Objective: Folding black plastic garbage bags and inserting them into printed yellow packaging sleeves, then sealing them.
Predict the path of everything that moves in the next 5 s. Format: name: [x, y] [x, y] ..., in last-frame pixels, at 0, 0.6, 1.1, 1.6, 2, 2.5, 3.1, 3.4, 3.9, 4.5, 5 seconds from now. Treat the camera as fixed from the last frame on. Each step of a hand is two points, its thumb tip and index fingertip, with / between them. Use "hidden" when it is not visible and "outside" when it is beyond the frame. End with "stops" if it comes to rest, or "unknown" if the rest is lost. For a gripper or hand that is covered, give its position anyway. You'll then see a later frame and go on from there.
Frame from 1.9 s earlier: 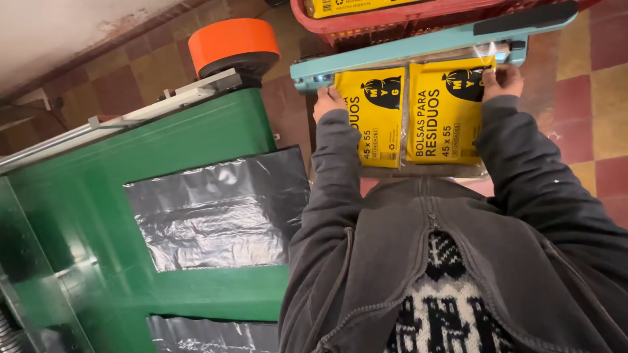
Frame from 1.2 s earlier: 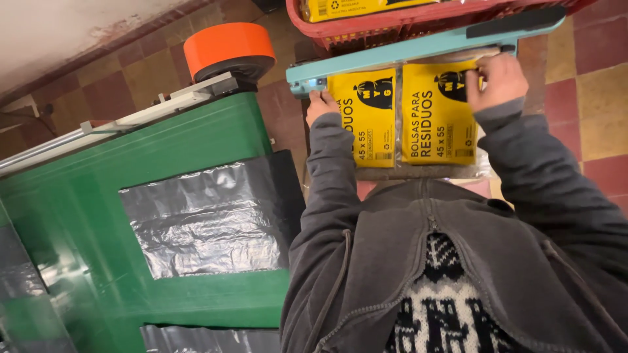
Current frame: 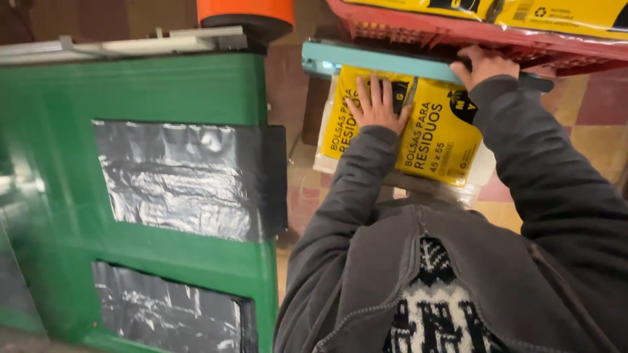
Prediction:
yellow garbage bag pack: [365, 116] [367, 112] [362, 115] [364, 117] [369, 111] [376, 121] [360, 148] [405, 176] hidden hidden hidden
yellow garbage bag pack: [442, 132] [442, 132] [442, 132] [448, 136] [452, 138] [445, 134] [395, 152] [433, 150] hidden hidden hidden
teal heat sealer arm: [424, 67] [418, 65] [415, 63] [417, 61] [439, 65] [437, 69] [437, 69] [437, 69] [437, 69] [437, 69] hidden
stack of black garbage bags: [175, 312] [175, 312] [175, 312] [175, 312] [175, 312] [175, 312] [175, 312] [175, 312] [175, 312] outside outside
left hand: [410, 103]/[385, 76] [397, 113]/[355, 93] [403, 124]/[362, 106] [438, 152]/[408, 117] [372, 106]/[330, 87] [367, 110]/[354, 102] [375, 144]/[358, 133] [413, 168]/[398, 142] [339, 240]/[322, 235] [263, 324]/[243, 331] [247, 352]/outside
right hand: [451, 63]/[465, 51] [453, 64]/[466, 53] [445, 61]/[458, 49] [449, 56]/[462, 45] [480, 84]/[470, 77] [460, 122]/[463, 108] [411, 151]/[428, 118] [444, 162]/[442, 122] unknown

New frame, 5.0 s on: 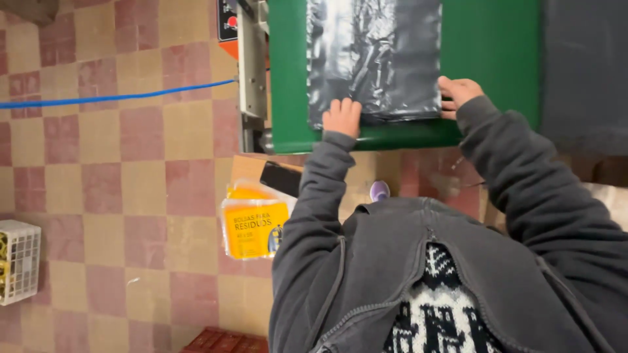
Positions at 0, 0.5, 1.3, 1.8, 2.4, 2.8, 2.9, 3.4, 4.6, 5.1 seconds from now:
stack of black garbage bags: [374, 49] [372, 50] [400, 28] [398, 32] [400, 52] [397, 53] [393, 51] [428, 68] [399, 58] [399, 58]
stack of black garbage bags: [587, 78] [587, 78] [587, 78] [587, 78] [587, 78] [587, 78] [587, 78] [587, 78] [566, 36] [521, 43]
left hand: [355, 115]/[356, 112] [360, 128]/[350, 110] [348, 34]/[340, 29] [343, 35]/[329, 34] [341, 24]/[334, 10] [377, 75]/[366, 37] [365, 96]/[350, 52] [391, 76]/[393, 90] [572, 67]/[589, 50] [540, 28]/[522, 21]
right hand: [441, 81]/[440, 88] [411, 93]/[413, 90] outside outside [426, 60]/[432, 43] [386, 61]/[398, 21] [403, 59]/[418, 17] [417, 126]/[414, 120] outside outside

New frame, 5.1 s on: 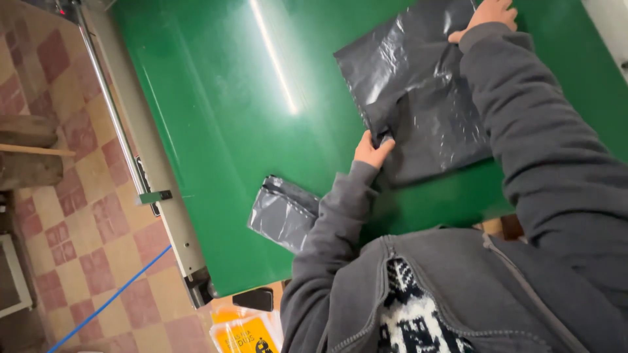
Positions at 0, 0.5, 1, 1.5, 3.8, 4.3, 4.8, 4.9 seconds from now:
stack of black garbage bags: [422, 93] [417, 100] [447, 125] [452, 119] hidden hidden [477, 131] [491, 151]
yellow printed packaging sleeve: [245, 336] [245, 336] [245, 336] [245, 336] [249, 321] [253, 318] [261, 194] [309, 150]
left hand: [392, 139]/[382, 128] [372, 121]/[365, 118] [366, 140]/[371, 147] [440, 144]/[428, 108] [272, 315]/[268, 315] [261, 311]/[262, 310] [305, 214]/[299, 209] [354, 174]/[354, 167]

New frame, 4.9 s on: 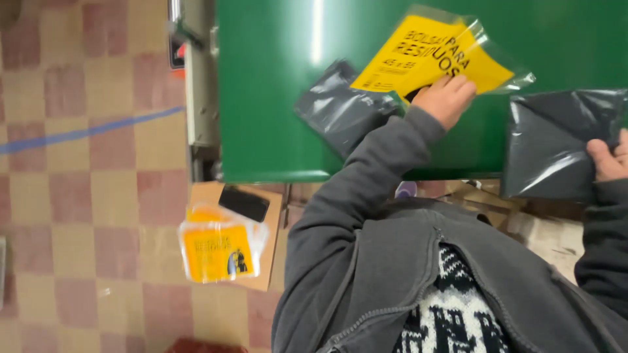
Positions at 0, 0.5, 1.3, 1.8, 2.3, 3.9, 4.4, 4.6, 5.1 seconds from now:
stack of black garbage bags: [343, 108] [343, 108] [343, 108] [343, 108] [343, 108] [368, 117] [381, 128] [381, 128] [421, 146]
stack of black garbage bags: [561, 145] [541, 154] [514, 139] [494, 140] [488, 149] hidden hidden hidden hidden
yellow printed packaging sleeve: [432, 57] [494, 68] [514, 59] [503, 71] [503, 92] hidden hidden hidden [505, 96]
yellow printed packaging sleeve: [218, 253] [218, 253] [218, 253] [218, 253] [218, 253] [218, 253] [229, 251] [233, 249] [273, 131]
left hand: [466, 102]/[474, 93] [488, 102]/[484, 96] [507, 93]/[500, 77] [511, 97]/[510, 85] [445, 126]/[442, 120] [324, 119]/[311, 111] [268, 249]/[255, 250] [261, 245]/[257, 248] [310, 144]/[307, 142]
right hand: [593, 142]/[599, 139] [574, 152]/[569, 135] [548, 130]/[543, 119] [509, 116]/[516, 110] [525, 114]/[524, 120] [373, 109]/[378, 91] unknown

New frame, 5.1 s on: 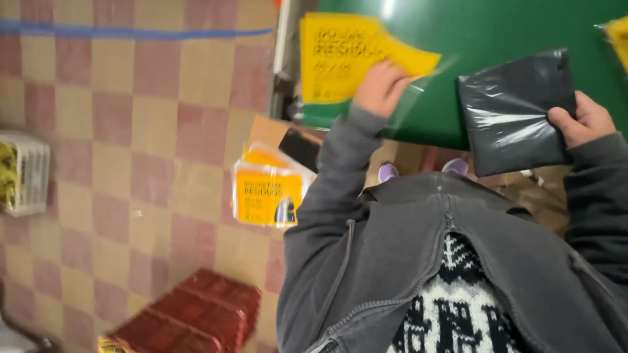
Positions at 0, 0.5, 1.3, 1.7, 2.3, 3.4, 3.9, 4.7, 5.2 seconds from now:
stack of black garbage bags: [518, 113] [523, 140] [478, 133] [468, 117] [477, 157] hidden hidden hidden hidden
yellow printed packaging sleeve: [618, 41] [618, 41] [618, 41] [618, 41] [618, 41] outside outside hidden hidden
yellow printed packaging sleeve: [361, 61] [465, 28] [469, 20] [463, 21] [484, 101] outside outside outside [595, 295]
left hand: [406, 82]/[403, 79] [488, 83]/[484, 72] [510, 74]/[508, 64] [438, 81]/[425, 76] [450, 156]/[447, 152] outside outside outside outside
right hand: [554, 110]/[556, 102] [573, 139]/[563, 122] [505, 120]/[507, 104] [524, 63]/[519, 64] [539, 145]/[538, 148] outside outside outside [626, 345]/outside

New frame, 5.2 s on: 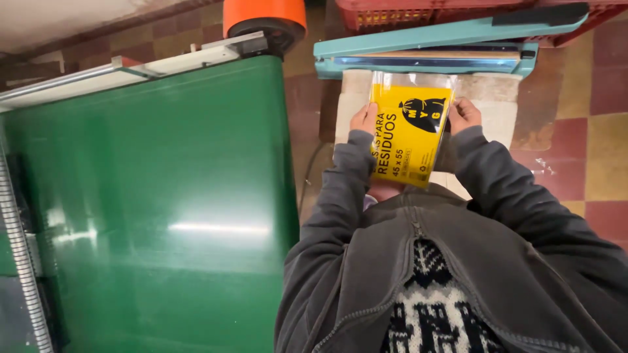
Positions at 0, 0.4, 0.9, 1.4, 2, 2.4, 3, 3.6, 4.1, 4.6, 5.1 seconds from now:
teal heat sealer arm: [451, 32] [451, 32] [451, 32] [451, 32] [451, 32] [438, 31] [428, 46] [431, 41] [429, 42] [435, 34] [448, 29]
yellow printed packaging sleeve: hidden [382, 112] [379, 103] [380, 104] [381, 101] [382, 94] [379, 93] [383, 89] [388, 94] stops
yellow printed packaging sleeve: [410, 132] [453, 116] [448, 110] [454, 107] [456, 99] [456, 99] [456, 99] [456, 99] [456, 99] [456, 99] [468, 96]
left hand: [375, 105]/[379, 105] [352, 75]/[350, 83] [348, 63]/[342, 68] [350, 65]/[342, 69] [350, 63]/[340, 68] [342, 83]/[336, 84] [375, 144]/[367, 137] [403, 112]/[394, 104] [380, 90]/[347, 77] [383, 90]/[352, 79] [380, 95]/[364, 91]
right hand: [449, 104]/[446, 103] [497, 83]/[500, 82] [490, 70]/[497, 67] [499, 68]/[513, 57] [496, 45]/[505, 41] [445, 25]/[447, 12] [445, 39]/[452, 33] [446, 34]/[451, 26] [447, 33]/[449, 24] [454, 27]/[453, 17] [483, 77]/[514, 56]

